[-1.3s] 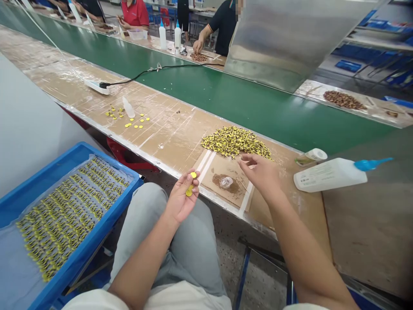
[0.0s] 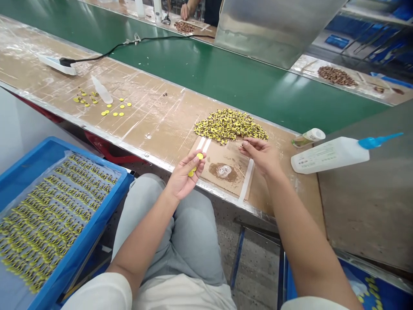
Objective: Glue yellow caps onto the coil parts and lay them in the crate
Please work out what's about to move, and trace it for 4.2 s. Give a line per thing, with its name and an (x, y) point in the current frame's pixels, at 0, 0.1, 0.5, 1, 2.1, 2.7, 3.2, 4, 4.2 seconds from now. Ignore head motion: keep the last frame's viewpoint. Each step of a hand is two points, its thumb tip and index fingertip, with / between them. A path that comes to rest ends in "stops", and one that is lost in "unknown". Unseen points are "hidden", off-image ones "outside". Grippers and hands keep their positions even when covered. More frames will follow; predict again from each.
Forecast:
yellow round cap: (200, 156) (200, 158) (207, 164) (207, 165) (206, 165) (207, 167) (210, 169) (213, 173) (213, 173)
small yellow and dark coil part: (243, 147) (245, 149) (235, 166) (230, 168) (231, 169) (238, 170) (238, 168) (219, 172) (219, 172)
handful of yellow caps: (192, 172) (192, 174) (199, 180) (199, 181) (197, 180) (198, 182) (198, 183) (197, 179) (197, 179)
left hand: (198, 159)/(199, 150) (200, 161)/(201, 153) (206, 167)/(207, 160) (206, 167)/(207, 161) (205, 167)/(207, 161) (206, 168)/(209, 163) (209, 171)/(212, 165) (213, 174)/(216, 168) (214, 175)/(216, 168)
right hand: (243, 143)/(244, 139) (247, 146)/(248, 142) (237, 170)/(241, 164) (234, 170)/(234, 168) (233, 171)/(233, 168) (241, 171)/(246, 166) (242, 168)/(247, 165) (225, 172)/(230, 168) (224, 173)/(229, 168)

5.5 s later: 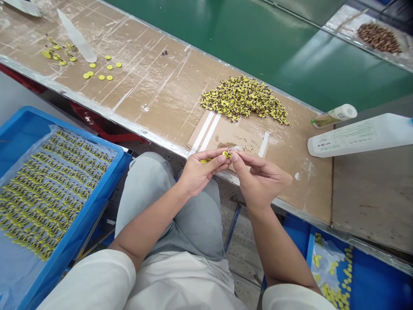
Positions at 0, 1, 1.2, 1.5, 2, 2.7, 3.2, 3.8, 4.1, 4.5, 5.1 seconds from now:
yellow round cap: (226, 155) (223, 154) (221, 153) (220, 152) (216, 150) (202, 143) (192, 137) (186, 112) stops
small yellow and dark coil part: (229, 154) (225, 154) (223, 153) (222, 152) (217, 150) (202, 142) (192, 136) (185, 109) stops
handful of yellow caps: (204, 161) (202, 163) (201, 161) (199, 160) (195, 159) (181, 154) (172, 150) (162, 150) stops
left hand: (226, 158)/(227, 150) (226, 157)/(226, 150) (222, 156)/(220, 155) (220, 155)/(218, 153) (216, 153)/(212, 152) (200, 145)/(198, 140) (190, 141)/(189, 135) (157, 134)/(167, 127) (151, 133)/(162, 126) (155, 133)/(164, 126) (154, 132)/(165, 125)
right hand: (235, 157)/(240, 153) (230, 156)/(236, 152) (227, 154)/(233, 150) (226, 153)/(231, 148) (222, 149)/(227, 146) (207, 142)/(213, 139) (195, 137)/(201, 132) (187, 106)/(189, 105) (184, 110)/(185, 108) (184, 111)/(188, 103) (169, 155)/(166, 146)

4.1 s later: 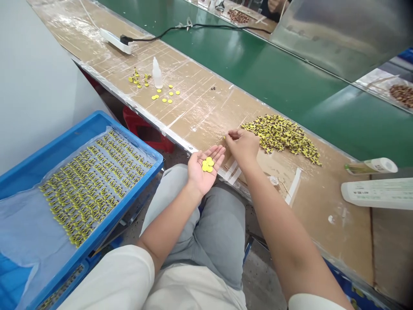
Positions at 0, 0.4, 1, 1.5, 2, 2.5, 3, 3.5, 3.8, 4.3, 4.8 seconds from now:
yellow round cap: hidden hidden (214, 161) (228, 164) (241, 163) (232, 156) (233, 155) (235, 155) (239, 157) (243, 159) (246, 162)
small yellow and dark coil part: hidden hidden hidden hidden hidden hidden (270, 149) (288, 155) (284, 159) (295, 162) (289, 181)
handful of yellow caps: (208, 164) (210, 165) (210, 166) (215, 166) (232, 176) (224, 169) (224, 170) (226, 170) (226, 164) (228, 168) (232, 169)
left hand: (205, 151)/(216, 147) (208, 152)/(218, 147) (208, 150)/(220, 147) (213, 151)/(221, 151) (240, 165)/(240, 157) (228, 155)/(232, 148) (231, 156)/(232, 147) (235, 157)/(235, 151) (239, 160)/(237, 153) (243, 163)/(242, 156) (247, 165)/(245, 158)
right hand: (229, 136)/(228, 133) (228, 136)/(232, 130) (219, 172)/(217, 164) (229, 167)/(235, 161) (247, 165)/(247, 163) (282, 149)/(283, 152) (269, 148)/(273, 151) (289, 157)/(286, 157) (286, 160)/(283, 157) (301, 166)/(299, 160) (293, 185)/(300, 181)

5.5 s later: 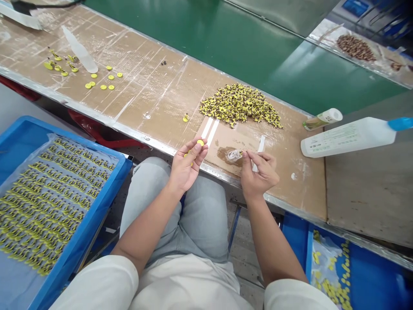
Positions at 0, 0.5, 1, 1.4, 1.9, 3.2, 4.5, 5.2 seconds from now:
yellow round cap: (200, 143) (200, 143) (200, 143) (200, 142) (205, 144) (215, 154) stops
small yellow and dark coil part: (241, 153) (241, 153) (245, 153) (243, 155) (250, 154) (221, 153) (216, 154) (216, 153)
handful of yellow caps: (187, 155) (187, 155) (187, 155) (186, 155) (189, 155) (197, 161) (195, 161) (194, 163)
left hand: (200, 145)/(200, 139) (200, 145)/(200, 139) (200, 145)/(200, 139) (200, 145)/(200, 139) (204, 147)/(204, 139) (215, 155)/(217, 149) (213, 156)/(214, 151) (213, 158)/(215, 150)
right hand: (244, 156)/(247, 151) (244, 156)/(247, 151) (248, 157)/(250, 152) (246, 157)/(247, 151) (257, 155)/(261, 152) (228, 156)/(233, 150) (222, 159)/(227, 152) (220, 156)/(225, 151)

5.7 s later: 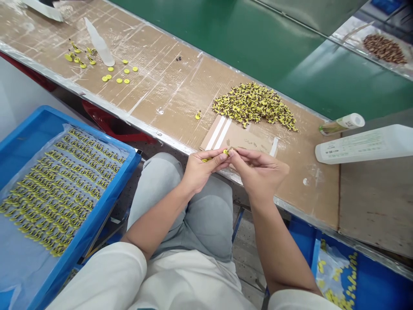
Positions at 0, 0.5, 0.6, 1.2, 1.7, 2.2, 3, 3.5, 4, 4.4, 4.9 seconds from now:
yellow round cap: (226, 152) (224, 151) (224, 151) (222, 150) (218, 148) (213, 144) (205, 121) stops
small yellow and dark coil part: (228, 152) (226, 151) (226, 151) (223, 150) (220, 147) (215, 144) (206, 119) stops
yellow round cap: hidden hidden hidden hidden hidden hidden hidden hidden hidden (182, 147) (210, 149)
handful of yellow caps: (205, 159) (204, 160) (203, 160) (203, 158) (200, 157) (193, 154) (179, 150) (175, 150) (175, 149) (179, 151) (189, 153)
left hand: (227, 155)/(228, 149) (226, 155)/(227, 148) (226, 155)/(227, 148) (222, 153)/(219, 151) (218, 150)/(217, 147) (213, 147)/(212, 143) (176, 133)/(186, 131) (169, 133)/(182, 130) (167, 134)/(182, 130) (174, 134)/(189, 134) (207, 148)/(214, 140)
right hand: (233, 153)/(236, 148) (230, 150)/(234, 147) (230, 150)/(234, 146) (227, 148)/(231, 146) (223, 147)/(227, 145) (217, 143)/(221, 141) (206, 117)/(207, 115) (203, 121)/(204, 117) (187, 157)/(185, 148) (187, 159)/(187, 151) (214, 146)/(220, 141)

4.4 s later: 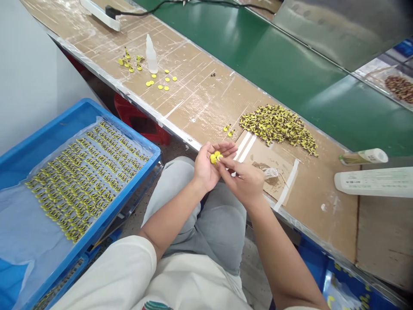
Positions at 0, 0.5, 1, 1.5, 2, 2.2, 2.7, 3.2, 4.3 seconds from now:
yellow round cap: (217, 155) (246, 161) (241, 152) (239, 150) (240, 150) (241, 151) (245, 152) (247, 153) (248, 155)
small yellow and dark coil part: hidden hidden hidden (265, 142) (282, 144) (283, 148) (277, 149) (299, 162) (281, 171)
handful of yellow caps: (214, 158) (226, 161) (223, 158) (223, 157) (223, 157) (224, 157) (229, 158) (231, 158) (232, 161)
left hand: (212, 142)/(227, 145) (247, 160)/(252, 154) (241, 152)/(243, 146) (239, 151)/(240, 145) (240, 152)/(240, 146) (241, 152)/(242, 147) (245, 154)/(245, 148) (247, 157)/(248, 149) (248, 158)/(249, 151)
right hand: (220, 167)/(220, 159) (251, 159)/(253, 155) (269, 155)/(271, 151) (267, 143)/(270, 142) (286, 146)/(282, 146) (286, 149)/(282, 149) (283, 151)/(282, 148) (303, 165)/(307, 160) (285, 175)/(286, 171)

